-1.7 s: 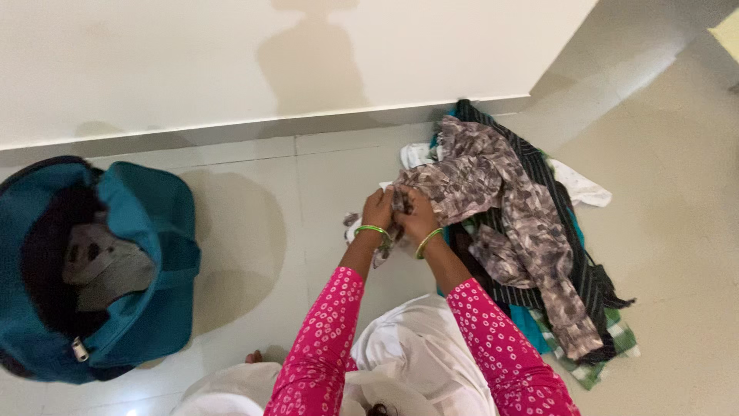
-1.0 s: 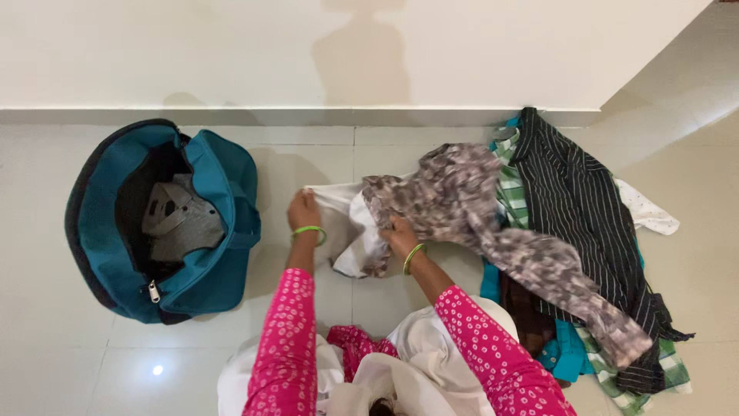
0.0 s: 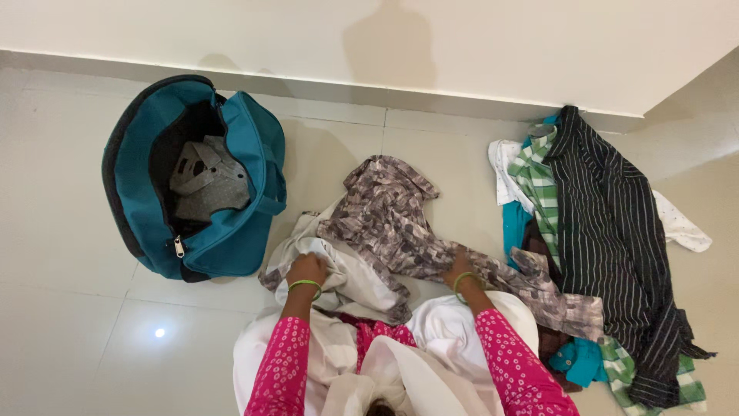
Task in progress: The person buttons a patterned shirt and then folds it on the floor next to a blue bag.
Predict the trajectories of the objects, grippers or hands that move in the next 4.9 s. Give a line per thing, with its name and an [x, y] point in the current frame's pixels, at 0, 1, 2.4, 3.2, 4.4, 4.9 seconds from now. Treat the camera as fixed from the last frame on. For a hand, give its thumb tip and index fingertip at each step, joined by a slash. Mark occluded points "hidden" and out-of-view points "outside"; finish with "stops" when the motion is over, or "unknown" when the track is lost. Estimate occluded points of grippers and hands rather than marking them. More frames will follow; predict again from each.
brown and grey patterned shirt: [369, 243] [351, 261] [385, 232] [403, 172] [394, 204] [396, 208]
left hand: [326, 259]/[318, 262] [339, 256]/[335, 250] [292, 200]/[300, 193] [346, 129]/[322, 90] [366, 277]/[362, 261] [294, 239]/[275, 244]
right hand: [434, 272]/[450, 246] [367, 275]/[365, 263] [554, 224]/[548, 224] [603, 128]/[607, 117] [430, 270]/[429, 249] [484, 243]/[495, 241]

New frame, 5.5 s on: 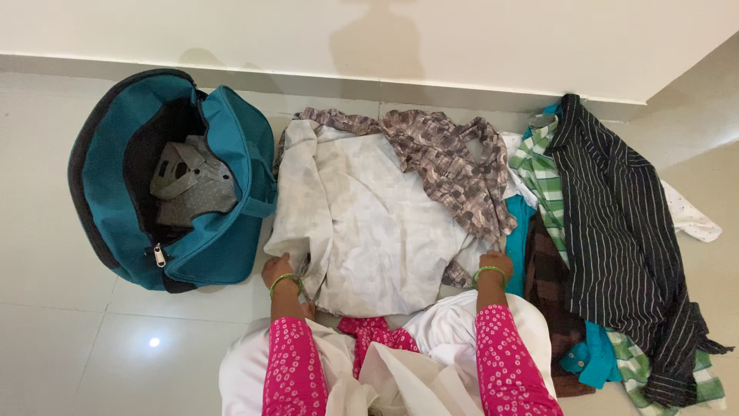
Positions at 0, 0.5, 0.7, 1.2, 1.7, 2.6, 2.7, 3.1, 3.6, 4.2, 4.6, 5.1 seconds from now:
brown and grey patterned shirt: [387, 210] [386, 210] [384, 205] [372, 200] [372, 204] [375, 202] [375, 202] [375, 202] [373, 200] [373, 202] [374, 199] [374, 194]
left hand: [285, 249]/[288, 257] [287, 235]/[286, 235] [366, 282]/[372, 270] [351, 278]/[347, 265] [345, 281]/[340, 267] [376, 279]/[378, 274] [383, 303]/[386, 298] [354, 275]/[353, 272] [346, 269]/[342, 263] [356, 263]/[350, 261] [370, 261]/[368, 257] [383, 259]/[381, 255]
right hand: [482, 250]/[488, 249] [499, 236]/[516, 223] [438, 255]/[446, 231] [412, 285]/[409, 272] [417, 285]/[419, 271] [420, 271]/[414, 258] [409, 283]/[402, 273] [409, 278]/[405, 272] [394, 281]/[381, 271] [393, 283]/[391, 275] [398, 263]/[401, 253] [394, 258]/[399, 249]

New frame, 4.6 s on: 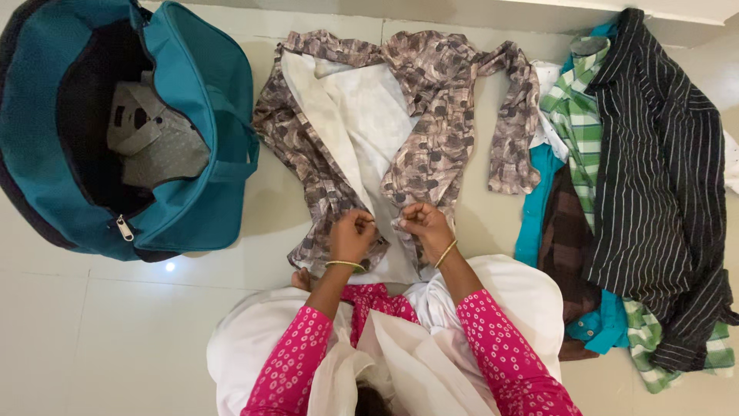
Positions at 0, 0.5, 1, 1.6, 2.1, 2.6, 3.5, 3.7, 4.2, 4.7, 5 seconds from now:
left hand: [372, 224]/[369, 218] [386, 221]/[385, 216] [385, 220]/[384, 216] [386, 220]/[382, 215] [385, 219]/[381, 216] [384, 219]/[382, 216] [383, 213]/[377, 212] [379, 215]/[374, 214] [384, 217]/[375, 207] [370, 211]/[359, 198] [373, 234]/[352, 200]
right hand: [403, 224]/[407, 213] [400, 220]/[406, 211] [397, 217]/[403, 212] [394, 218]/[401, 213] [396, 218]/[400, 212] [393, 223]/[400, 215] [390, 223]/[395, 213] [389, 222]/[394, 212] [396, 219]/[399, 213] [398, 205]/[398, 194] [396, 225]/[392, 207]

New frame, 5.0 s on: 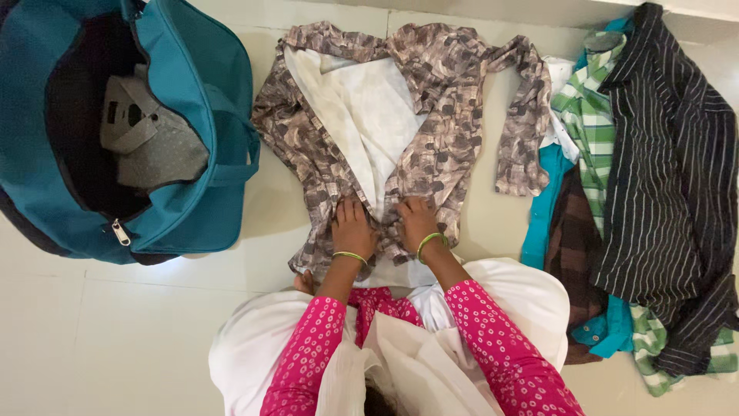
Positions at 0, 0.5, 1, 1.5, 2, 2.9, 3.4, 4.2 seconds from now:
left hand: [376, 234]/[355, 199] [368, 231]/[366, 221] [361, 210]/[363, 198] [374, 207]/[372, 203] [379, 201]/[376, 200] [377, 200]/[377, 194] [383, 202]/[381, 195] [386, 202]/[383, 198]
right hand: [400, 225]/[396, 207] [401, 231]/[397, 219] [387, 223]/[384, 212] [394, 223]/[393, 215] [395, 219]/[397, 203] [398, 207]/[404, 197] stops

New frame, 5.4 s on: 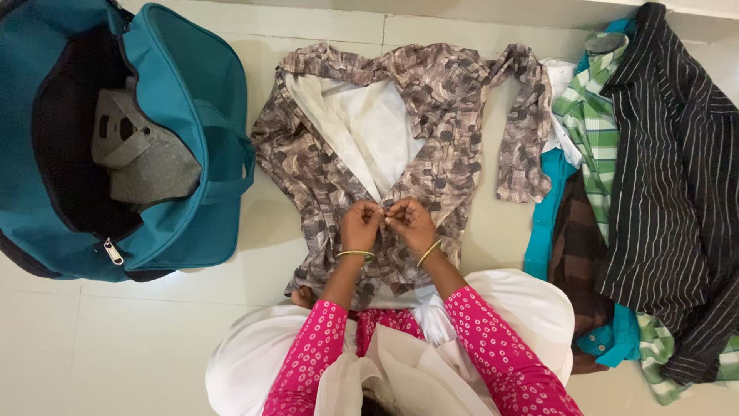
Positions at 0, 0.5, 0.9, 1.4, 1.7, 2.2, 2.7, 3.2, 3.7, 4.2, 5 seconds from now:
brown and grey patterned shirt: [380, 171] [381, 171] [378, 176] [376, 191] [373, 194] [373, 188] [365, 179] [362, 181] [361, 180] [367, 177] [373, 174]
left hand: [381, 210]/[377, 210] [380, 213]/[377, 210] [347, 219]/[330, 187] [320, 236]/[310, 205] [383, 282]/[385, 247] [393, 302]/[403, 271] [404, 289]/[406, 274] [410, 317]/[411, 284] [406, 307]/[410, 284] [393, 245]/[389, 228] [394, 268]/[397, 250]
right hand: [387, 220]/[393, 211] [395, 218]/[397, 211] [438, 207]/[440, 180] [446, 239]/[451, 202] [437, 207]/[437, 183] [408, 146]/[416, 127] [398, 64]/[409, 24] [269, 121]/[253, 98] [322, 56]/[327, 35] [393, 159]/[388, 144] [391, 213]/[387, 199]

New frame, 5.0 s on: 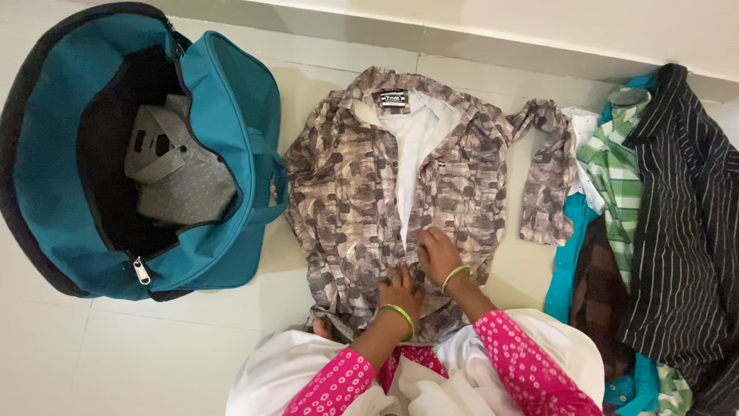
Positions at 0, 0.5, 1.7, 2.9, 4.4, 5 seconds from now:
left hand: [419, 303]/[420, 284] [412, 320]/[411, 299] [390, 257]/[390, 249] [401, 249]/[398, 246] [404, 249]/[402, 245] [405, 243]/[402, 243]
right hand: [420, 248]/[417, 234] [405, 257]/[407, 246] [410, 269]/[404, 253] [414, 251]/[422, 242] stops

